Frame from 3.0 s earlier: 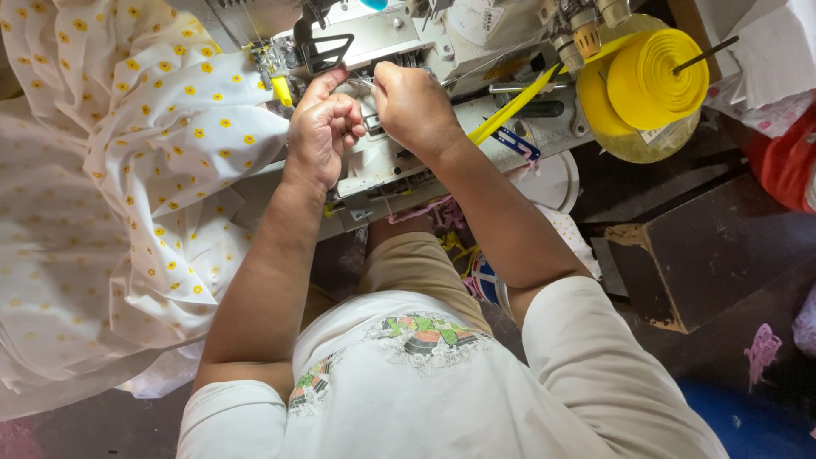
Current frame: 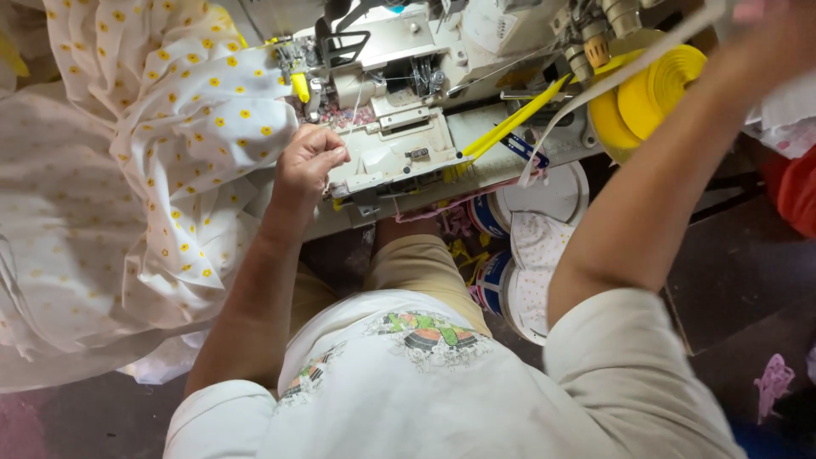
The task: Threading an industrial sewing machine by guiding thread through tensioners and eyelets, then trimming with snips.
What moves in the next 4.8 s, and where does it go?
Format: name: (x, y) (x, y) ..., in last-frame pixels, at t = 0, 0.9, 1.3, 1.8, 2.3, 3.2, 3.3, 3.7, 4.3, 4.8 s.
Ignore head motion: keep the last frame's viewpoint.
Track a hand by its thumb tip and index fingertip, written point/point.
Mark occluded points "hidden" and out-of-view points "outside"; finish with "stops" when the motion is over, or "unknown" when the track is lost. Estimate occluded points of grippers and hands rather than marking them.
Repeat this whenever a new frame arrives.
metal tweezers with pink ribbon: (752, 15) (385, 166) (381, 167) (375, 165) (442, 118) (445, 130) (425, 139) (396, 149) (390, 150) (381, 156)
thin white sewing thread: (356, 110) (362, 151) (358, 151) (353, 147) (399, 129) (408, 106) (395, 114) (362, 87) stops
left hand: (341, 154)/(344, 161) (359, 147)/(362, 152) (356, 147)/(361, 150) (346, 146)/(356, 148) (364, 150)/(367, 146) (374, 107)/(388, 103) (363, 107)/(377, 101) (362, 112)/(375, 103) (364, 134)/(375, 105) (366, 134)/(373, 105)
right hand: outside (393, 174)/(381, 173) (388, 175)/(380, 177) (381, 170)/(373, 177) (452, 122)/(465, 134) (453, 137)/(444, 134) (434, 146)/(424, 147) (405, 153)/(420, 164) (401, 154)/(419, 164) (387, 159)/(372, 140)

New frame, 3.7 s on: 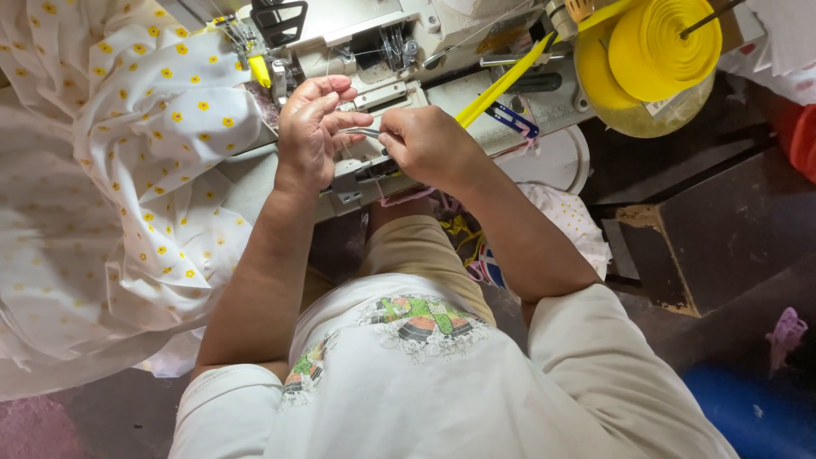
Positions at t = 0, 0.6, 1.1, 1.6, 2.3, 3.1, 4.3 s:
metal tweezers with pink ribbon: (372, 133) (365, 134) (357, 142) (357, 130) (350, 144) (320, 116) (319, 119)
thin white sewing thread: (330, 68) (329, 71) (328, 72) (317, 103) (323, 125) (305, 78) (303, 79)
left hand: (333, 95)/(346, 84) (339, 119)/(347, 86) (340, 118)/(345, 86) (302, 109)/(307, 82) (317, 128)/(325, 148) (268, 129)/(262, 114) (265, 130)/(261, 114)
right hand: (382, 136)/(399, 146) (378, 137)/(398, 147) (363, 144)/(347, 124) (361, 137)/(369, 153) (356, 149)/(349, 155) (312, 79)/(310, 83) (311, 81)/(309, 84)

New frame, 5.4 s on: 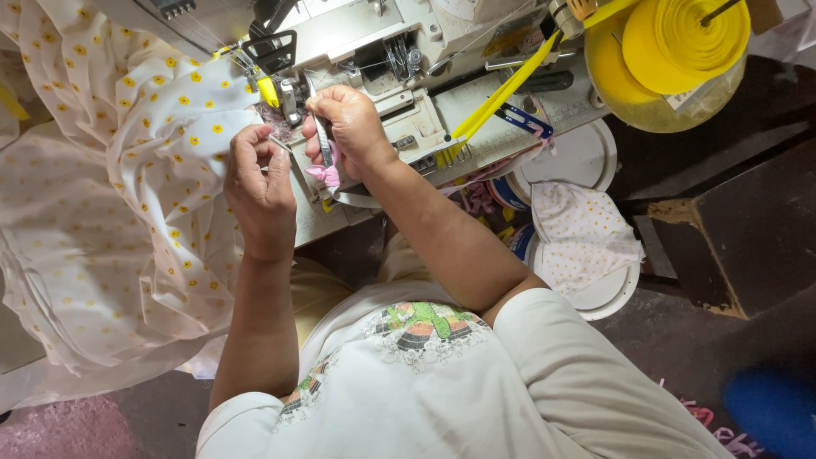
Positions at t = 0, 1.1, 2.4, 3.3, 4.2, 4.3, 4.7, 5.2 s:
metal tweezers with pink ribbon: (321, 134) (321, 132) (319, 105) (323, 102) (310, 90) stops
thin white sewing thread: (306, 87) (296, 99) (292, 106) (298, 102) (292, 82) stops
left hand: (274, 148)/(269, 132) (272, 148)/(268, 133) (270, 99)/(269, 110) (265, 105)/(261, 117) (287, 109)/(287, 97) (287, 109)/(287, 97) (290, 103)/(294, 92) (294, 100)/(297, 89)
right hand: (309, 100)/(307, 106) (306, 102)/(305, 105) (325, 103)/(323, 95) (333, 104)/(334, 108) (320, 92)/(315, 104) (320, 92)/(315, 104) (314, 93)/(338, 102) (310, 94)/(335, 102)

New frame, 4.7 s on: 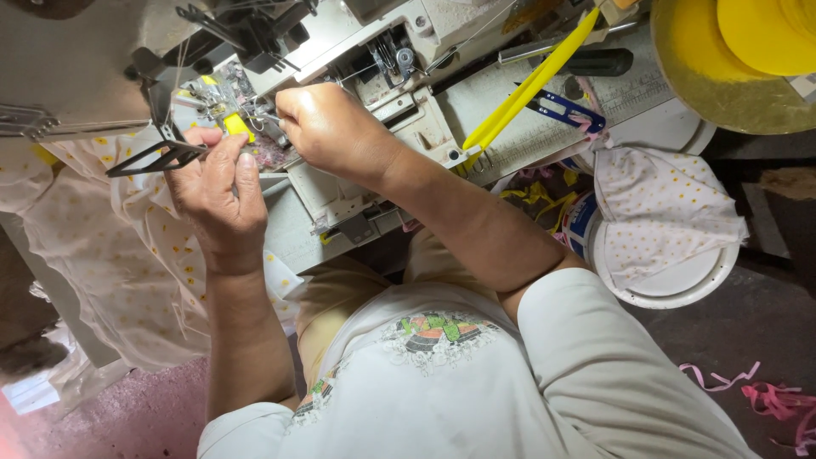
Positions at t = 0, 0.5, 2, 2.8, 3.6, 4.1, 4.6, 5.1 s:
thin white sewing thread: (254, 120) (253, 120) (258, 135) (258, 112) hidden hidden (251, 105) (248, 104)
left hand: (240, 155)/(246, 137) (242, 152)/(248, 134) (236, 126)/(246, 145) (244, 147)/(249, 126) (243, 144)/(245, 123) (248, 145)/(250, 124) (250, 146)/(251, 123) (261, 144)/(262, 122)
right hand: (282, 121)/(308, 130) (279, 122)/(307, 127) (293, 132)/(286, 135) (292, 125)/(306, 139) (278, 122)/(293, 133) (272, 119)/(293, 127) (315, 135)/(311, 131) (301, 126)/(300, 125)

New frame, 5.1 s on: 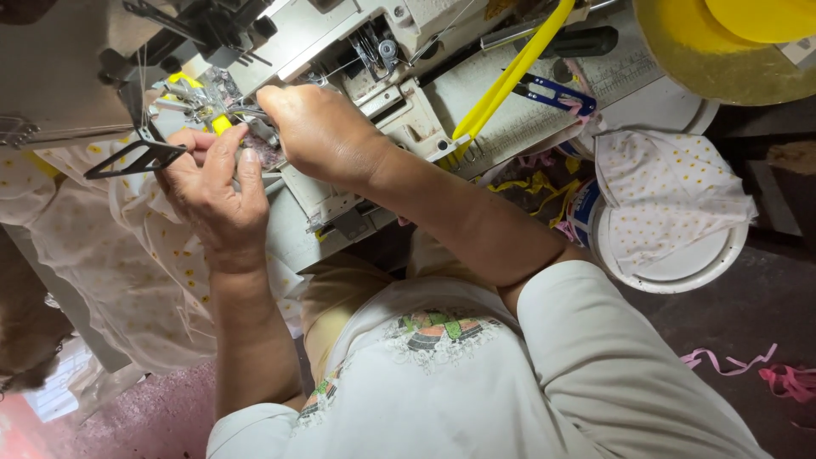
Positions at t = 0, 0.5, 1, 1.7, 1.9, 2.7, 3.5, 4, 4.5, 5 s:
metal tweezers with pink ribbon: (255, 113) (258, 106) (257, 102) (256, 97) (267, 118) (344, 150) (378, 150) (458, 208) (504, 207) (530, 113)
thin white sewing thread: (232, 108) hidden hidden hidden (230, 113) (231, 209) (226, 198) (262, 245) (320, 261) hidden
left hand: (245, 147)/(245, 125) (242, 144)/(243, 122) (242, 144)/(245, 122) (237, 151)/(242, 128) (229, 154)/(217, 122) (246, 246)/(257, 255) (238, 234)/(245, 260) (274, 280)/(279, 298) (336, 292)/(346, 308) (357, 284)/(355, 278)
right hand: (286, 128)/(286, 126) (301, 124)/(289, 117) (262, 113)/(263, 118) (308, 99)/(286, 101) (292, 113)/(308, 130) (364, 161)/(355, 163) (388, 163)/(396, 163) (457, 216)/(457, 208) (501, 225)/(503, 208) (535, 126)/(528, 106)

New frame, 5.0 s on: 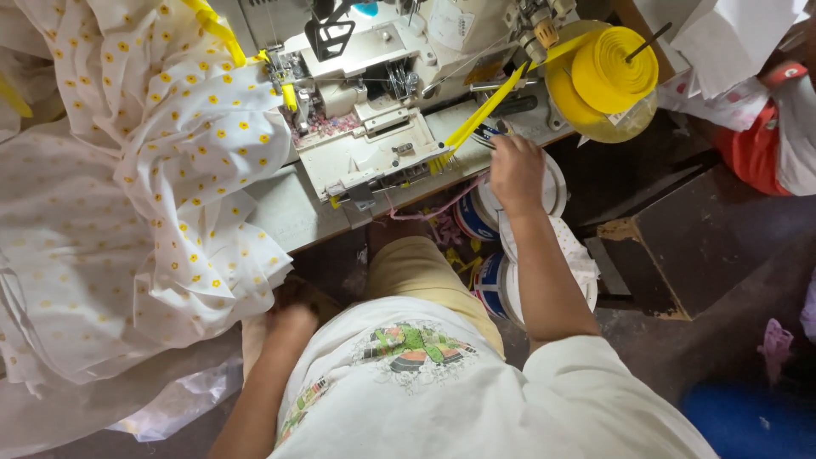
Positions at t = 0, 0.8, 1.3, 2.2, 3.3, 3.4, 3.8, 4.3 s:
left hand: (325, 293)/(319, 291) (323, 266)/(316, 257) (302, 280)/(297, 270) (299, 281)/(294, 272) (338, 280)/(332, 275) (336, 284)/(328, 278) (337, 289)/(323, 287) (335, 268)/(328, 256)
right hand: (494, 149)/(489, 137) (411, 263)/(409, 263) (380, 248)/(387, 259) (390, 123)/(400, 88) (385, 265)/(383, 244) (384, 265)/(383, 246) (384, 264)/(386, 252) (375, 269)/(381, 260)

